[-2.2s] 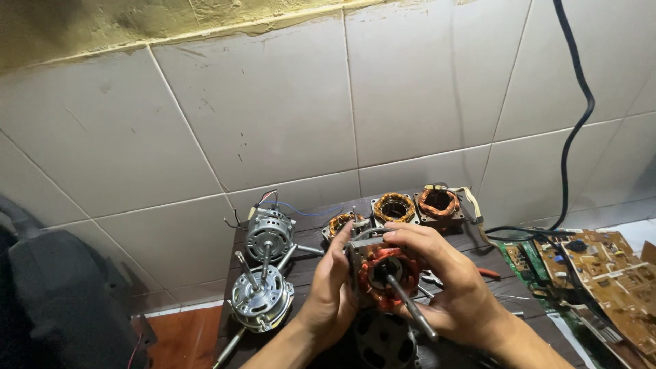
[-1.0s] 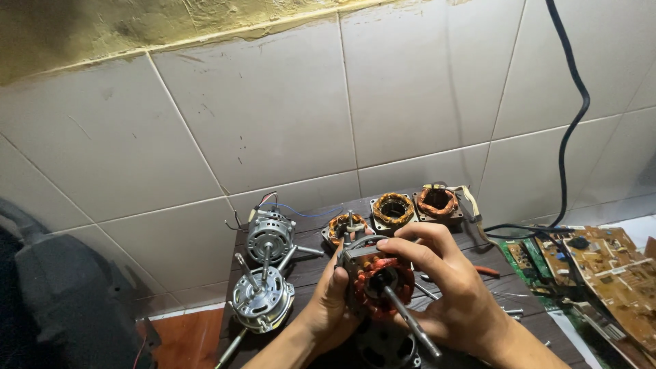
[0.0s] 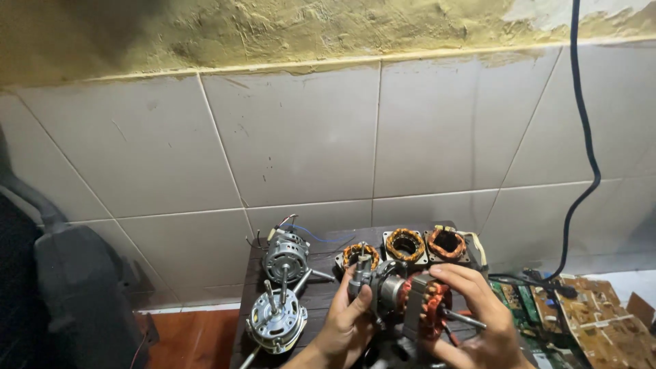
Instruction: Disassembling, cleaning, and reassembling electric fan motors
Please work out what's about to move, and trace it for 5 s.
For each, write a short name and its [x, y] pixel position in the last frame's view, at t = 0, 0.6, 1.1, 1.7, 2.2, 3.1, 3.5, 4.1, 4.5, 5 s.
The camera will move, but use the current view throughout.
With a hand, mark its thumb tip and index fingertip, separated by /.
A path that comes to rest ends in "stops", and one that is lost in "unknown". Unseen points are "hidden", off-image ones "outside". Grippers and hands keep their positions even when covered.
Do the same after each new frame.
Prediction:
stator with red windings: [424, 306] [423, 293] [341, 306] [339, 323] [339, 323] [339, 323] [339, 323] [339, 323] hidden hidden
rotor shaft with gearbox housing: [379, 289] [332, 254] [312, 250] [316, 254] [318, 253] [353, 274] [344, 273] [345, 277] [350, 287] [360, 297]
stator with copper windings: [359, 257] [359, 257] [359, 257] [358, 271] [377, 247] [392, 268] [379, 269] [379, 276] [388, 284] [400, 286]
left hand: [367, 288]/[370, 262] [301, 265]/[318, 231] [291, 266]/[291, 237] [300, 267]/[285, 236] [293, 265]/[290, 236] [346, 295]/[322, 255] [346, 296]/[322, 254] [360, 304]/[324, 252] [376, 322]/[344, 259] [388, 342]/[359, 262]
right hand: [421, 333]/[437, 271] [408, 324]/[421, 280] [347, 337]/[370, 306] [345, 291]/[359, 268] [362, 264]/[381, 223] [397, 306]/[417, 236] [377, 305]/[401, 245] [379, 311]/[384, 246] [389, 329]/[388, 248] [408, 329]/[393, 254]

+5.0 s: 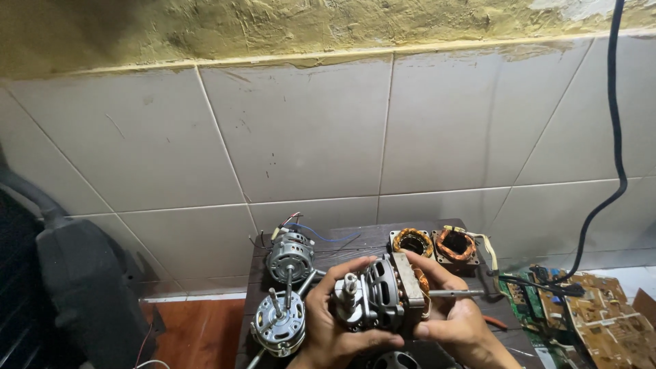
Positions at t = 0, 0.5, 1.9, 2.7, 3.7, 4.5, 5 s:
rotor shaft with gearbox housing: [369, 296] [363, 285] [362, 282] [358, 281] [360, 274] [370, 269] [371, 269]
stator with copper windings: [409, 287] [402, 282] [405, 277] [397, 274] [399, 276] [396, 282] [388, 277]
left hand: [397, 342]/[368, 260] [383, 317]/[361, 253] [385, 316]/[364, 253] [389, 308]/[365, 254] [363, 300]/[356, 259] [348, 281]/[360, 239] [349, 273]/[357, 237]
right hand: [416, 329]/[401, 251] [402, 318]/[405, 247] [400, 312]/[397, 249] [397, 308]/[394, 248] [380, 311]/[406, 247] [374, 322]/[412, 242] [409, 276]/[395, 258]

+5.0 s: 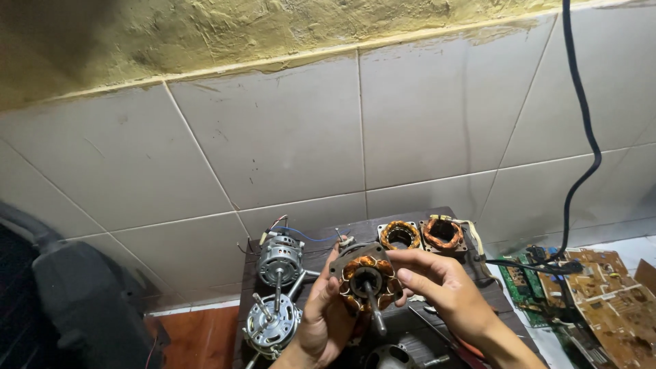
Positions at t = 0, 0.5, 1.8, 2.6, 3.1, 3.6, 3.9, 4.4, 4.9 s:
rotor shaft with gearbox housing: [359, 272] [356, 267] [355, 276] [327, 266] [336, 281] [339, 286] [338, 282] [332, 278] [338, 278]
stator with copper windings: [367, 282] [368, 274] [389, 275] [355, 269] [363, 286] [367, 297] [363, 294] [355, 289] [366, 287]
orange-handled paintbrush: hidden hidden hidden hidden outside [423, 318] [429, 324] [439, 241] [419, 321]
left hand: [334, 278]/[345, 239] [339, 277]/[336, 240] [368, 300]/[360, 255] [326, 262]/[358, 261] [340, 277]/[362, 265] [342, 282]/[372, 276] [334, 278]/[378, 273] [329, 269]/[373, 268] [350, 272]/[356, 257]
right hand: [399, 275]/[385, 257] [396, 299]/[383, 252] [384, 310]/[389, 268] outside outside [427, 307]/[422, 296] [411, 307]/[413, 298] [427, 254]/[425, 252] [402, 334]/[393, 322]

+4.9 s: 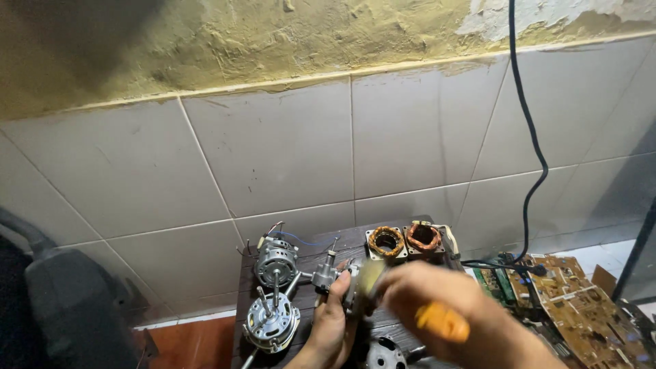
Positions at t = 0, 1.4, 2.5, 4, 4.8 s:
stator with copper windings: [359, 289] [327, 279] [339, 293] [347, 306] [342, 279]
orange-handled paintbrush: [410, 302] [361, 346] [426, 283] [362, 281] [367, 309]
left hand: [345, 274]/[349, 262] [294, 268]/[350, 263] [309, 272]/[365, 275] [325, 274]/[374, 275] [325, 263]/[365, 270]
right hand: [396, 313]/[388, 304] [388, 362]/[371, 349] [412, 288]/[410, 285] [358, 278]/[367, 280] [370, 311]/[362, 311]

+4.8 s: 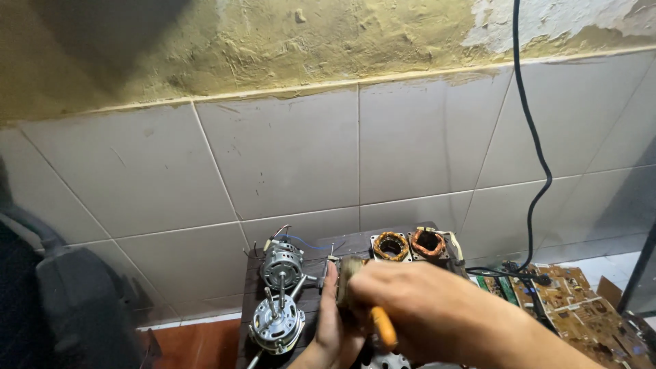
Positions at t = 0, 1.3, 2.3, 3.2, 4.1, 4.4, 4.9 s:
rotor shaft with gearbox housing: [328, 279] [333, 280] [341, 285] [345, 272] [340, 286] stops
stator with copper windings: [347, 282] [333, 280] [341, 285] [345, 272] [367, 283] [366, 294] [369, 299]
orange-handled paintbrush: [373, 310] [384, 326] [427, 296] [385, 325] [408, 280] [420, 258] [468, 257]
left hand: [330, 265]/[370, 273] [304, 265]/[359, 267] [309, 269]/[364, 259] [309, 271]/[378, 265] [377, 301]/[376, 291] [377, 327]/[382, 293] [366, 320]/[376, 277]
right hand: [377, 312]/[369, 312] [393, 335]/[388, 340] [403, 292]/[397, 300] [382, 339]/[368, 319] [394, 274]/[391, 271] [404, 260]/[403, 263] [445, 256]/[448, 259]

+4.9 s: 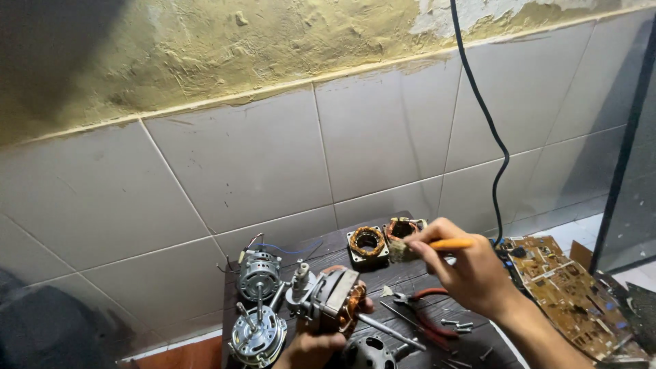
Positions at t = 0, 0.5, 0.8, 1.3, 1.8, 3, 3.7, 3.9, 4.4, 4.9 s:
stator with red windings: hidden [329, 322] [329, 322] [320, 322] hidden [326, 253] stops
rotor shaft with gearbox housing: [313, 293] [287, 275] [278, 281] [254, 281] [272, 283] [296, 280] [290, 282] [291, 284] [298, 285] [296, 288]
stator with copper windings: [343, 300] [308, 272] [303, 276] [281, 271] [305, 271] [321, 277] [316, 278] [313, 279] [318, 282] [319, 284]
orange-handled paintbrush: [430, 247] hidden hidden hidden hidden outside hidden hidden hidden hidden
round vented metal motor cover: [369, 356] [369, 356] [369, 356] [369, 356] [369, 356] [397, 291] [384, 285] [391, 282] [389, 283] [388, 288]
left hand: [341, 323]/[350, 276] [311, 289]/[325, 268] [312, 289]/[320, 270] [291, 289]/[297, 262] [315, 289]/[315, 271] [322, 281]/[329, 283] [317, 289]/[333, 277] [313, 290]/[332, 281] [315, 292]/[334, 275] [313, 296]/[330, 273]
right hand: [414, 247]/[418, 249] outside outside [322, 356]/[327, 310] [325, 269]/[323, 253] [409, 312]/[396, 262] [383, 288]/[387, 257] [394, 282]/[393, 254] [391, 286]/[387, 251] [388, 297]/[391, 255]

